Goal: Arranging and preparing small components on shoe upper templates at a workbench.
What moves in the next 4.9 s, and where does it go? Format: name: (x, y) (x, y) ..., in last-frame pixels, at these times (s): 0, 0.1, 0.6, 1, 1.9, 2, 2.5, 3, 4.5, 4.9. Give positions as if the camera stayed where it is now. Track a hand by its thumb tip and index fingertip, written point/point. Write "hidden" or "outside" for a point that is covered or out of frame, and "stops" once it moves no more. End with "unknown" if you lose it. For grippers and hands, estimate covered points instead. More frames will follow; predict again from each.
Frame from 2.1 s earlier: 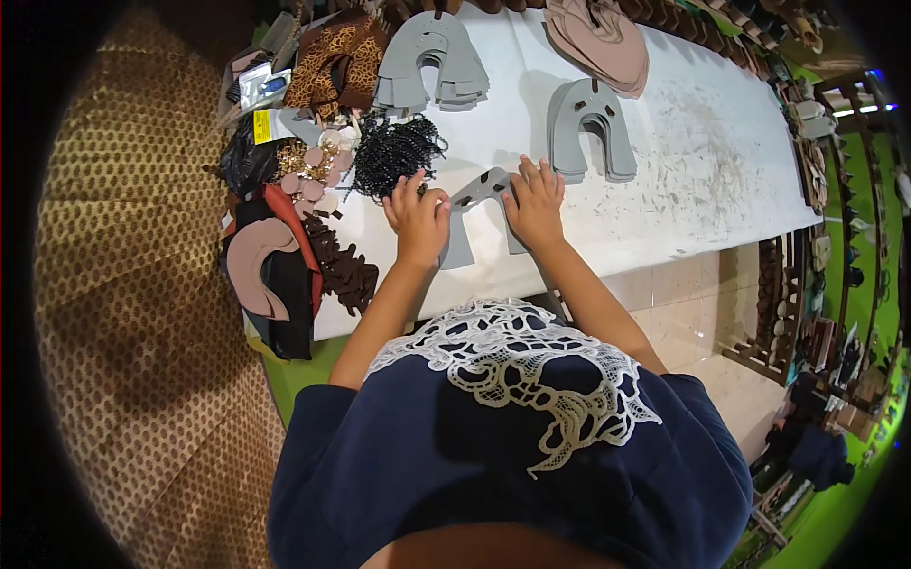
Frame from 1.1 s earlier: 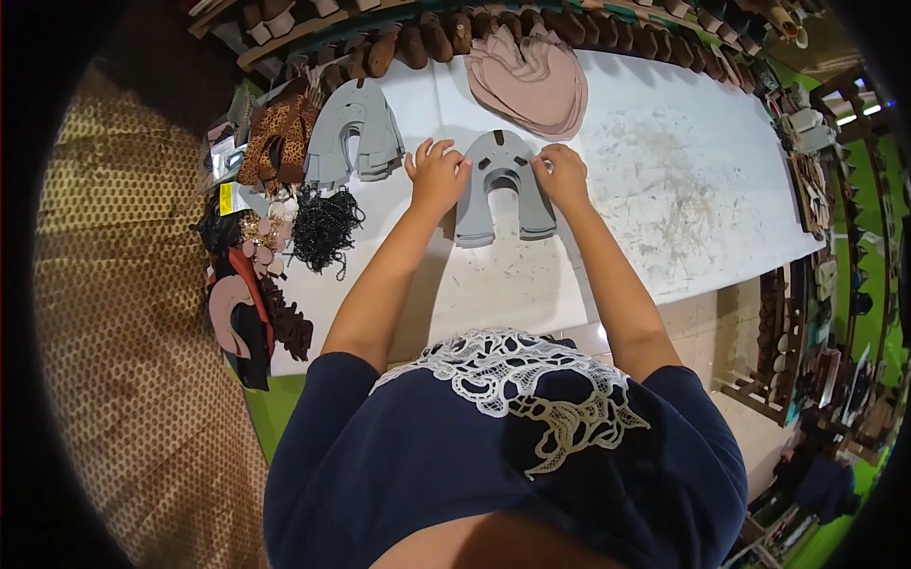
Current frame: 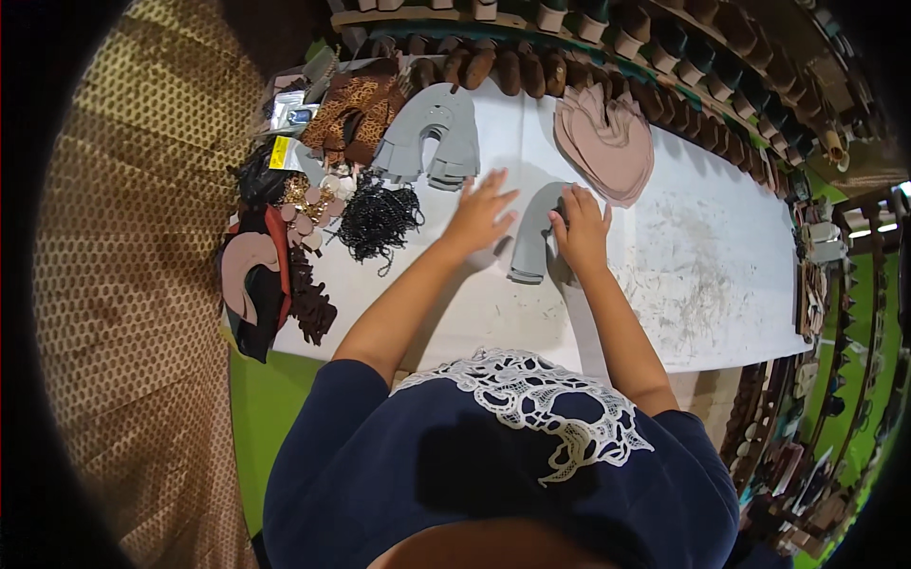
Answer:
grey U-shaped shoe upper: (443, 108) (443, 108) (444, 107) (431, 138) (440, 257) (440, 257) (440, 257) (440, 257) (440, 257) (449, 257)
small dark brown strip: hidden hidden hidden hidden hidden hidden hidden hidden (446, 277) (463, 268)
left hand: (511, 216)/(514, 188) (453, 184)/(451, 171) (396, 140)/(401, 136) (412, 180)/(410, 175) (451, 294)/(439, 258) (449, 296)/(436, 260) (393, 300)/(392, 292) (315, 278)/(311, 273) (431, 284)/(431, 274) (442, 267)/(436, 238)
right hand: (550, 215)/(563, 189) (518, 203)/(524, 180) (467, 168)/(466, 159) (491, 192)/(483, 185) (451, 294)/(456, 257) (452, 297)/(460, 260) (439, 287)/(440, 278) (378, 289)/(378, 282) (450, 286)/(454, 282) (469, 274)/(472, 273)

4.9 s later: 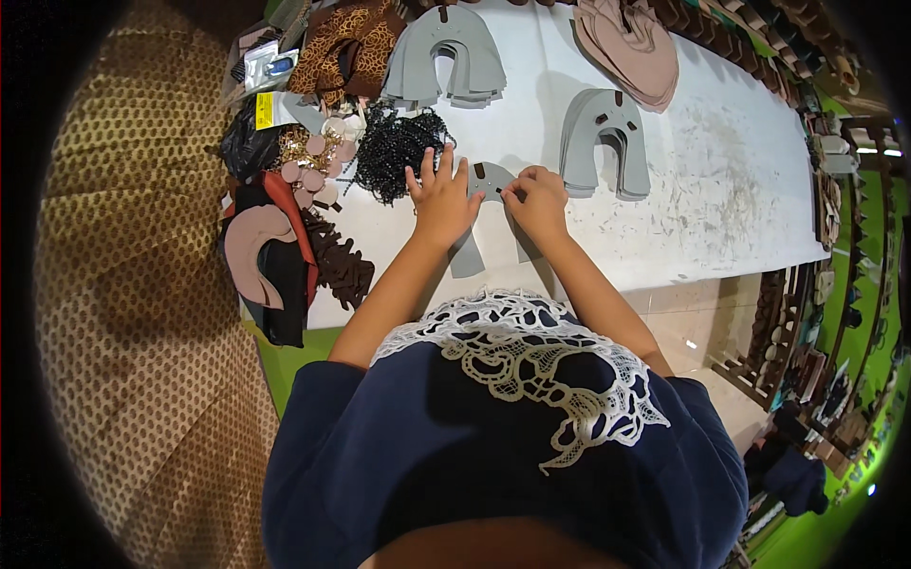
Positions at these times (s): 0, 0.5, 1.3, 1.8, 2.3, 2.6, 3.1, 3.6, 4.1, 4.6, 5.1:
grey U-shaped shoe upper: (485, 181) (496, 180) (505, 185) (503, 181) (500, 180) (498, 178) (491, 174) stops
left hand: (477, 193)/(465, 163) (488, 195)/(475, 182) (494, 203)/(490, 194) (491, 204)/(488, 192) (495, 190)/(478, 181) (485, 187)/(474, 182) (484, 202)/(489, 177) (489, 219)/(486, 187) (404, 241)/(393, 223) (337, 270)/(327, 251) (359, 254)/(351, 243)
right hand: (509, 195)/(512, 194) (505, 200)/(506, 192) (516, 223)/(518, 202) (516, 221)/(512, 198) (516, 220)/(508, 196) (516, 219)/(509, 196) (516, 218)/(513, 193) (517, 218)/(512, 196) (454, 230)/(439, 215) (369, 249)/(350, 244) (378, 240)/(380, 234)

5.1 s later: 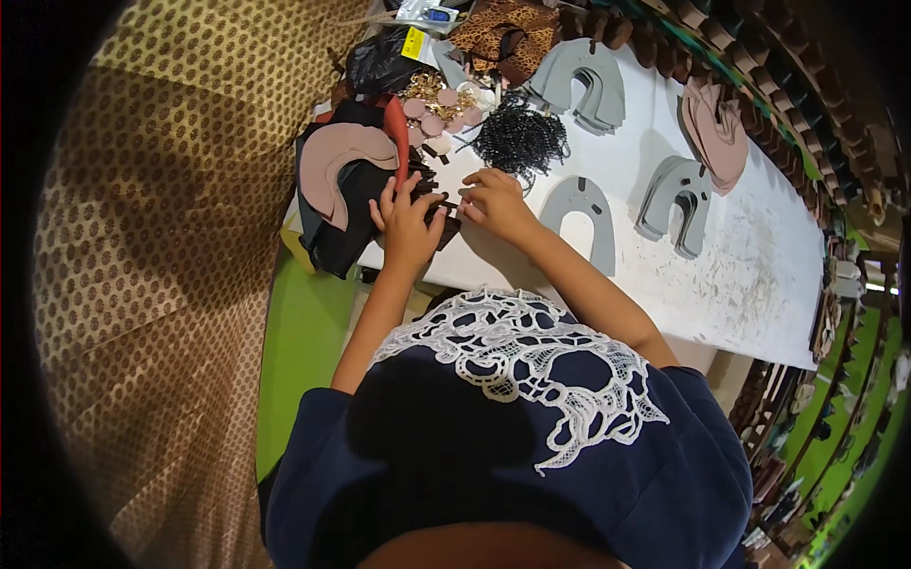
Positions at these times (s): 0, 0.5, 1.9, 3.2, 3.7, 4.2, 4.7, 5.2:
grey U-shaped shoe upper: (578, 196) (578, 196) (566, 193) (558, 199) (556, 202) (559, 200) (561, 201) (565, 191)
small dark brown strip: (451, 206) (529, 215) (556, 204) stops
left hand: (442, 212)/(439, 200) (516, 218)/(512, 211) (547, 215)/(550, 208) (551, 233)/(551, 208) (551, 231)/(547, 201) (550, 230)/(543, 195) (549, 233)/(550, 208) (549, 232)/(552, 204)
right hand: (464, 209)/(467, 204) (533, 218)/(537, 213) (573, 198)/(582, 184) (556, 195)/(554, 193) (564, 195)/(563, 193) (575, 194)/(573, 187) (551, 197)/(566, 200) (573, 196)/(577, 181)

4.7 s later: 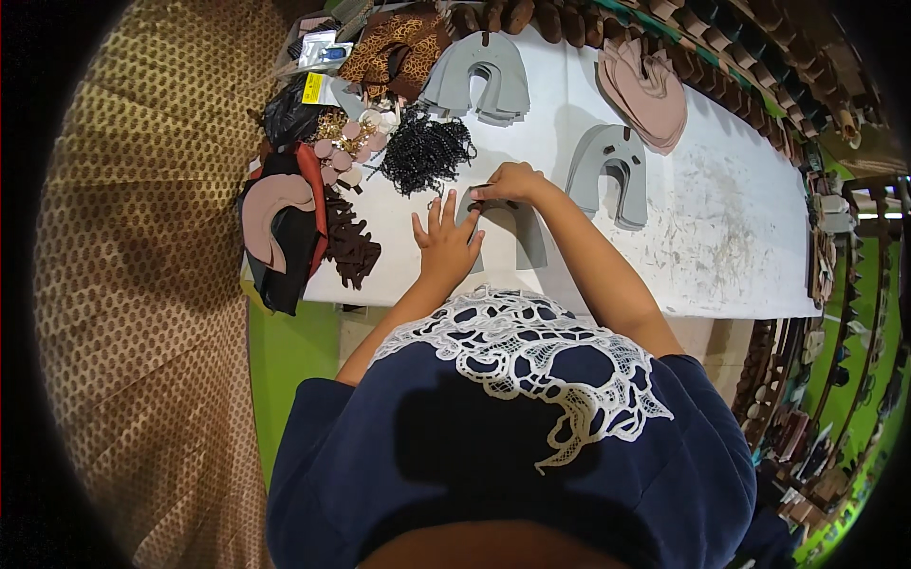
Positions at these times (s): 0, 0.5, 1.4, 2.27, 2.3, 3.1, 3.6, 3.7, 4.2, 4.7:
grey U-shaped shoe upper: (484, 201) (487, 190) (494, 192) (496, 196) (498, 196) (616, 145) stops
small dark brown strip: hidden hidden (513, 203) (513, 203) (516, 206) (626, 159) hidden hidden hidden hidden
small dark brown strip: (477, 208) (478, 204) (478, 204) (478, 204) (479, 206) (593, 145) hidden hidden hidden hidden
left hand: (479, 235)/(476, 209) (479, 234)/(476, 206) (478, 235)/(471, 205) (465, 223)/(457, 218) (468, 224)/(459, 219) (578, 150)/(570, 148) (596, 172)/(611, 139) (594, 171)/(608, 139) (594, 169)/(605, 137) (566, 177)/(569, 139)
right hand: (471, 199)/(493, 197) (498, 192)/(500, 176) (519, 221)/(518, 204) (524, 215)/(531, 206) (528, 215)/(534, 208) (635, 164)/(638, 171) (599, 168)/(615, 139) (595, 170)/(612, 140) unknown

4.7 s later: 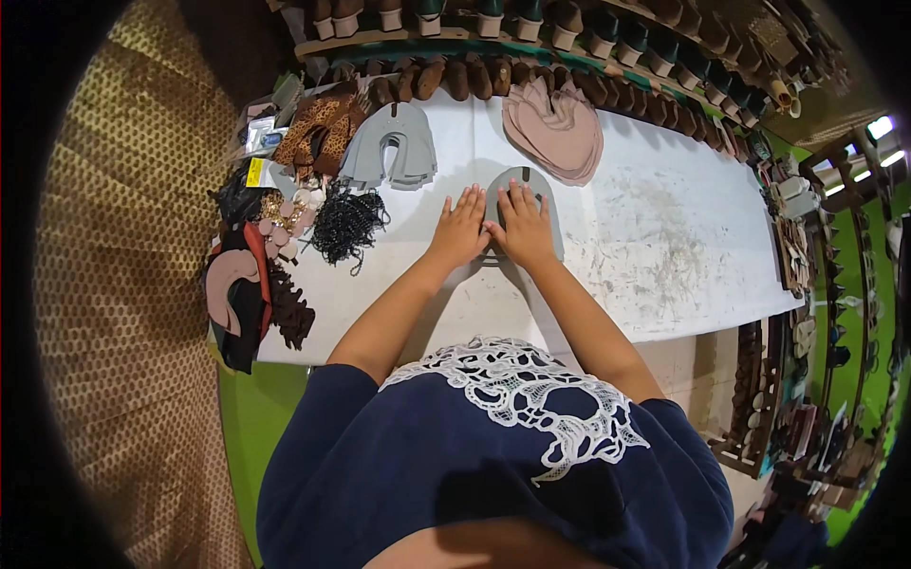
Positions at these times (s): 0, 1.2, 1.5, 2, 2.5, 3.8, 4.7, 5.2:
grey U-shaped shoe upper: (393, 121) (392, 121) (390, 124) (402, 209) (409, 250) stops
left hand: (483, 228)/(481, 191) (366, 180)/(370, 175) (365, 171)/(366, 168) (383, 268)/(384, 263) (416, 310)/(410, 285) (414, 298)/(395, 264) (321, 309)/(319, 303) (298, 321)/(293, 316)
right hand: (487, 222)/(503, 187) (446, 174)/(438, 167) (442, 167)/(440, 162) (459, 266)/(455, 258) (441, 301)/(441, 277) (413, 259)/(418, 234) (356, 297)/(350, 285) (317, 307)/(310, 297)

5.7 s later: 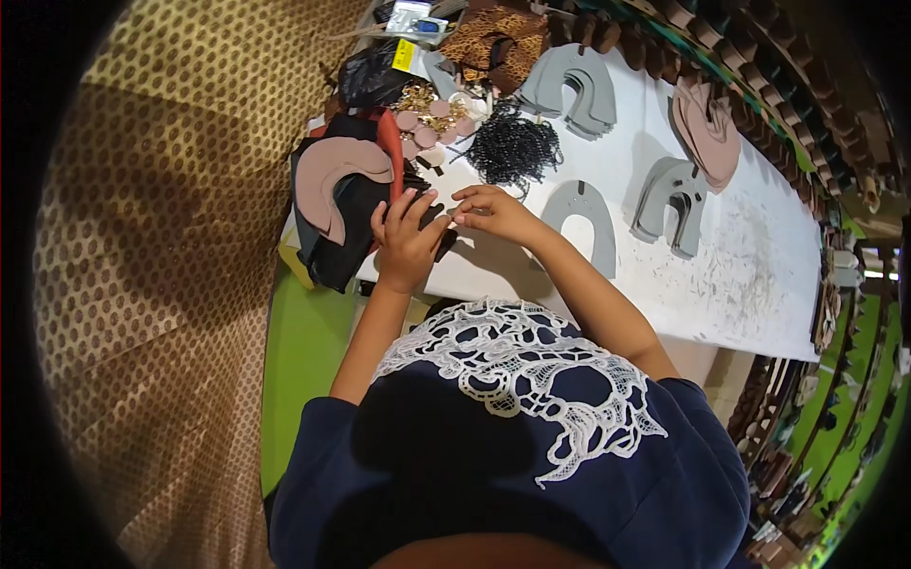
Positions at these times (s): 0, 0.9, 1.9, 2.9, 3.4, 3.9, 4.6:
grey U-shaped shoe upper: (579, 201) (579, 201) (590, 201) (597, 212) (596, 204) (591, 199) (590, 198)
small dark brown strip: (450, 213) (586, 217) (583, 215) (583, 220) (580, 208) stops
left hand: (444, 226)/(443, 218) (559, 228)/(557, 208) (567, 205)/(558, 197) (568, 225)/(571, 212) (574, 221)/(567, 204) (574, 205)/(556, 197) (565, 200)/(551, 191)
right hand: (459, 221)/(456, 215) (589, 220)/(590, 220) (577, 227)/(582, 216) (585, 244)/(594, 223) stops

